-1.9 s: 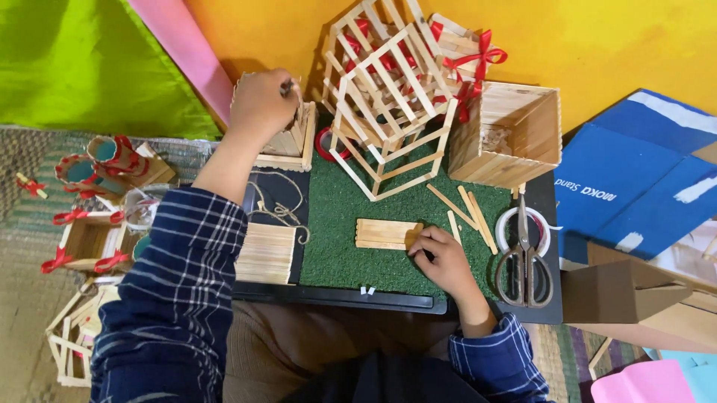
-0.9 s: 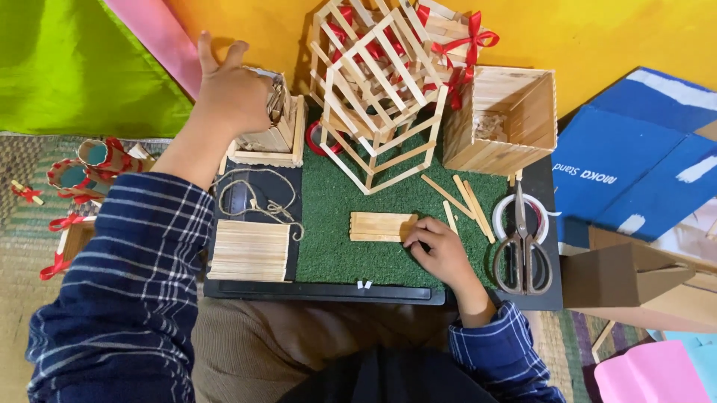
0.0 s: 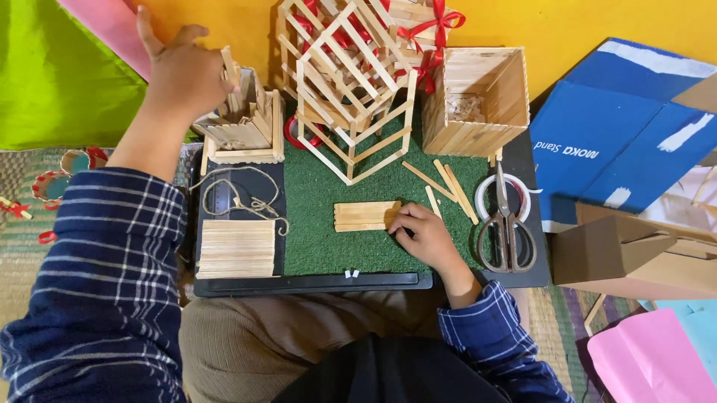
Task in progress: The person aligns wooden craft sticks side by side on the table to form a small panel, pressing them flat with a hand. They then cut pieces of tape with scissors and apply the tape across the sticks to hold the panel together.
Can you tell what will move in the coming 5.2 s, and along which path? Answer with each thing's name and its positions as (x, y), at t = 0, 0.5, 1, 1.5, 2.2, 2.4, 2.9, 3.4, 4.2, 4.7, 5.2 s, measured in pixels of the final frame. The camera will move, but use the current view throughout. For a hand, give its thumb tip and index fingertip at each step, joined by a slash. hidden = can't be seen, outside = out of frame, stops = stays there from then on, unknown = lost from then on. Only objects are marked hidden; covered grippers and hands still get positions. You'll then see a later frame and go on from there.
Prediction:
bunch of wooden craft sticks: (231, 78) (193, 41) (165, 36) (257, 118) (371, 224) (436, 180) (448, 182) (444, 189) stops
metal scissors: (504, 217) (504, 217) (504, 217) (504, 217) (504, 217) (504, 217) (504, 217) (504, 217) (504, 217) (497, 213) (425, 229)
left hand: (233, 77)/(214, 71) (191, 44)/(183, 26) (171, 41)/(162, 33) (279, 127)/(237, 98) (385, 235)/(376, 211) (356, 212)/(349, 186) (345, 200)/(352, 194) (344, 196)/(351, 188) (358, 210)/(363, 212) (353, 212)/(359, 211) (393, 243)/(400, 222)
right hand: (398, 232)/(392, 231) (398, 232)/(391, 231) (397, 235)/(390, 234) (404, 216)/(400, 197) (381, 236)/(386, 214) (435, 201)/(453, 191) (448, 195)/(462, 179) (466, 187)/(466, 175) (483, 212)/(494, 206) (476, 234)/(514, 211) (409, 273)/(444, 238)

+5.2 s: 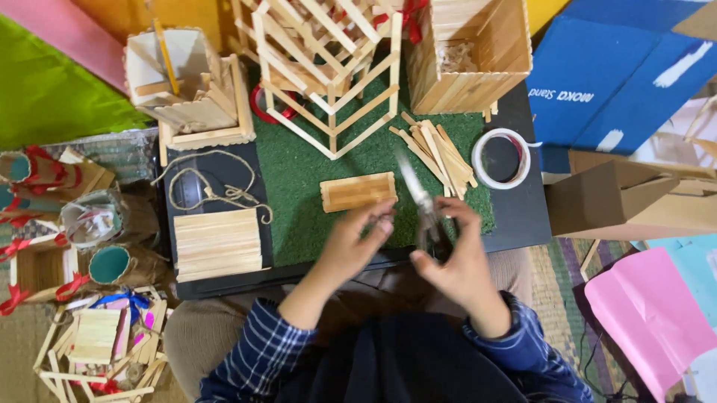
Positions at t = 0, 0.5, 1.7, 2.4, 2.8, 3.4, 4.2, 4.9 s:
metal scissors: (426, 210) (448, 215) (599, 211) (400, 203) (383, 176) (378, 216) (358, 205) (364, 206)
white tape roll: (501, 159) (501, 159) (512, 160) (347, 198) (358, 200) (286, 178) (287, 184) (283, 185)
left hand: (390, 226)/(395, 201) (433, 227)/(446, 202) (513, 161)/(499, 152) (340, 222)/(322, 181) (370, 227)/(368, 203) (283, 194)/(289, 194) (301, 192)/(297, 202) (297, 194)/(292, 200)
right hand: (410, 257)/(445, 213) (430, 239)/(439, 225) (530, 221)/(559, 195) (391, 229)/(392, 208) (371, 202)/(376, 210) (376, 251)/(396, 222) (362, 254)/(382, 212) (366, 254)/(386, 214)

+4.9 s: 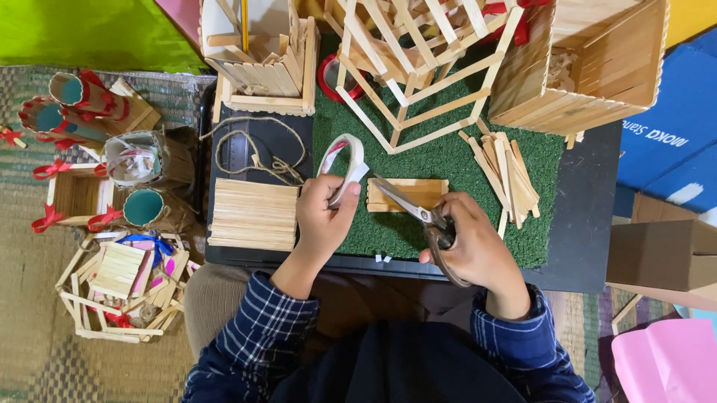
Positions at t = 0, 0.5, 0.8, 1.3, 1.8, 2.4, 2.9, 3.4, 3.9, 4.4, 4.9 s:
metal scissors: (431, 219) (429, 218) (429, 218) (444, 211) (425, 219) (433, 215) (437, 211) (428, 215) (430, 215) (428, 216) (419, 219)
white tape roll: (342, 170) (350, 174) (351, 174) (345, 167) (342, 169) (338, 159) (353, 162) (358, 166) (362, 167) (351, 162) (353, 168)
left hand: (356, 185)/(349, 189) (371, 191)/(359, 197) (370, 191)/(359, 196) (351, 180)/(352, 185) (364, 189)/(347, 176) (343, 176)/(339, 169) (355, 184)/(363, 186) (372, 185)/(375, 192) (370, 190)/(373, 194) (338, 174)/(345, 180) (366, 196)/(352, 190)
right hand: (411, 262)/(441, 223) (412, 262)/(440, 224) (412, 261)/(442, 223) (422, 250)/(454, 217) (420, 246)/(442, 218) (417, 252)/(448, 217) (416, 261)/(448, 216) (411, 260)/(442, 217) (411, 260)/(443, 219) (412, 261)/(441, 221) (417, 255)/(439, 223)

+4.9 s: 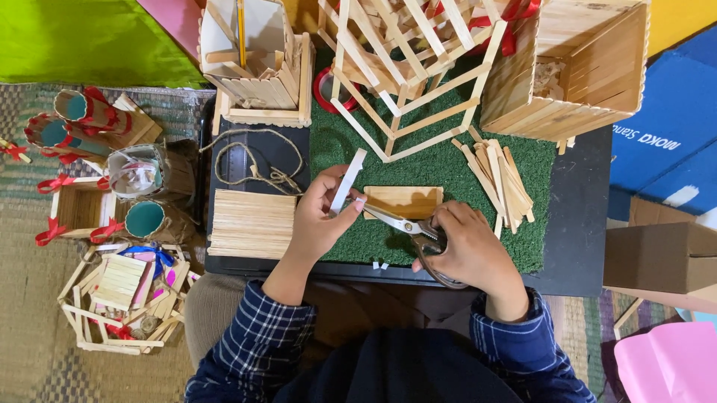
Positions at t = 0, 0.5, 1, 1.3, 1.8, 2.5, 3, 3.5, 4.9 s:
metal scissors: (414, 228) (413, 231) (426, 222) (423, 223) (423, 226) (420, 227) (406, 231) (405, 234) (454, 199)
white tape roll: (348, 180) (334, 175) (356, 183) (357, 186) (359, 187) (344, 176) (344, 185) (342, 185) (404, 198)
left hand: (361, 207)/(347, 201) (352, 195)/(330, 178) (356, 200)/(356, 201) (363, 205)/(359, 207) (367, 208)/(360, 208) (343, 193)/(341, 194) (351, 207)/(340, 199) (347, 206)/(339, 196) (427, 227)/(420, 204)
right hand: (413, 264)/(433, 232) (408, 272)/(432, 234) (409, 276)/(437, 225) (407, 272)/(436, 226) (408, 273)/(437, 228) (413, 264)/(434, 230) (416, 265)/(426, 232) (418, 265)/(426, 235) (429, 203)/(437, 199)

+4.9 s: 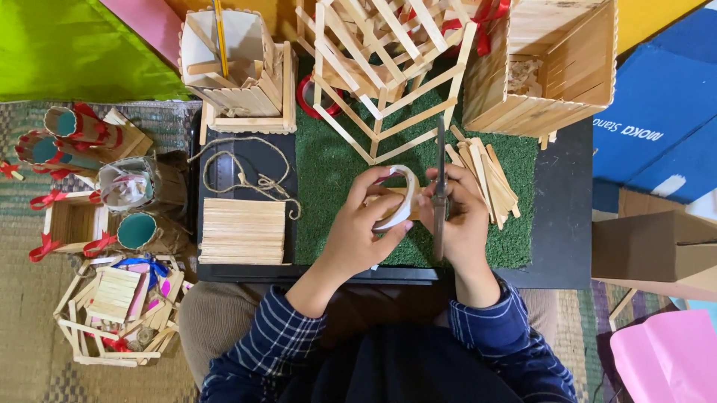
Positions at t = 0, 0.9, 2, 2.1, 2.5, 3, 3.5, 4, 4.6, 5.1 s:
metal scissors: (440, 196) (458, 206) (402, 212) (402, 212) (400, 213) (410, 215) (454, 180) (472, 180) (409, 213) (411, 215)
white tape roll: (391, 197) (358, 192) (329, 180) (330, 181) (331, 181) (326, 178) (333, 178) (333, 167) (337, 173) (335, 178)
small craft stick panel: (392, 204) (392, 204) (392, 204) (392, 204) (392, 204) (376, 206) (361, 208) stops
left hand: (414, 225)/(407, 202) (374, 209)/(367, 217) (340, 201)/(330, 212) (341, 201)/(330, 212) (340, 200)/(328, 212) (333, 199)/(320, 210) (356, 192)/(344, 197) (364, 180)/(350, 187) (347, 198)/(332, 213) (345, 202)/(329, 215)
right hand: (417, 201)/(424, 197) (431, 207)/(435, 196) (386, 260)/(412, 223) (385, 260)/(414, 223) (385, 262)/(412, 223) (408, 253)/(405, 229) (487, 194)/(431, 208) (494, 211)/(446, 205) (394, 262)/(419, 224) (400, 268)/(422, 228)

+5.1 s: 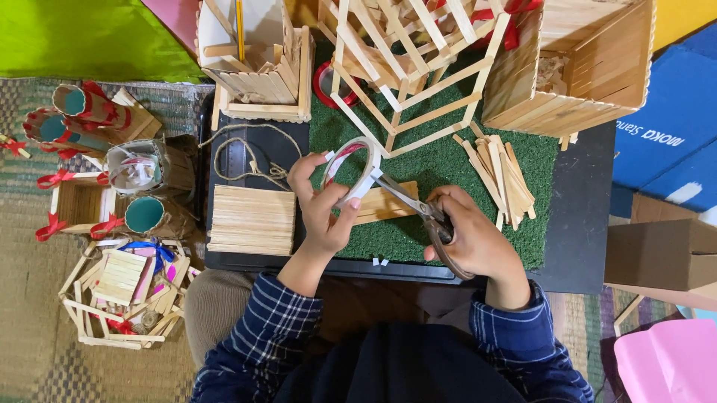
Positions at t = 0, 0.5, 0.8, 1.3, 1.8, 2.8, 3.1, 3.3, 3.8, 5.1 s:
metal scissors: (427, 212) (426, 214) (425, 214) (443, 206) (417, 211) (399, 218) (417, 215) (424, 210) (418, 209) (403, 213)
white tape roll: (352, 170) (351, 170) (351, 171) (343, 163) (336, 164) (334, 167) (325, 161) (326, 161) (347, 169) (325, 163)
left hand: (361, 196)/(343, 208) (361, 201)/(344, 210) (361, 200)/(344, 209) (339, 184)/(337, 198) (344, 175)/(338, 157) (341, 183)/(333, 174) (337, 172)/(323, 170) (336, 171)/(338, 163) (354, 192)/(350, 203) (317, 169)/(333, 185)
right hand: (413, 265)/(436, 225) (415, 267)/(435, 226) (413, 268)/(436, 229) (419, 251)/(452, 219) (422, 237)/(432, 214) (405, 246)/(418, 219) (409, 248)/(429, 224) (401, 259)/(430, 217) (399, 261)/(428, 216) (405, 245)/(421, 218)

